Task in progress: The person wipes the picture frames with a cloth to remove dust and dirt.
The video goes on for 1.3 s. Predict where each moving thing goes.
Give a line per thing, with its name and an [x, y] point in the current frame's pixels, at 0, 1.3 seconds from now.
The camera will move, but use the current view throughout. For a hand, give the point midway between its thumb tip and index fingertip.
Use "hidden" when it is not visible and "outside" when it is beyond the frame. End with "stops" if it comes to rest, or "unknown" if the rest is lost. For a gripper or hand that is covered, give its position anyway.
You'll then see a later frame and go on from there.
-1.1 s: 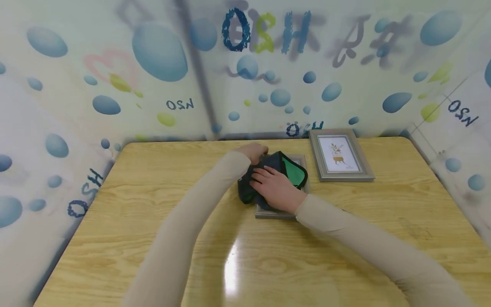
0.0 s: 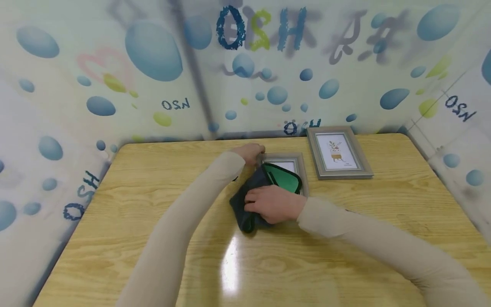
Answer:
dark gray and green cloth: [263, 194] [283, 186]
gray picture frame with deer drawing: [282, 182] [257, 172]
left hand: [258, 159] [237, 150]
right hand: [247, 210] [284, 187]

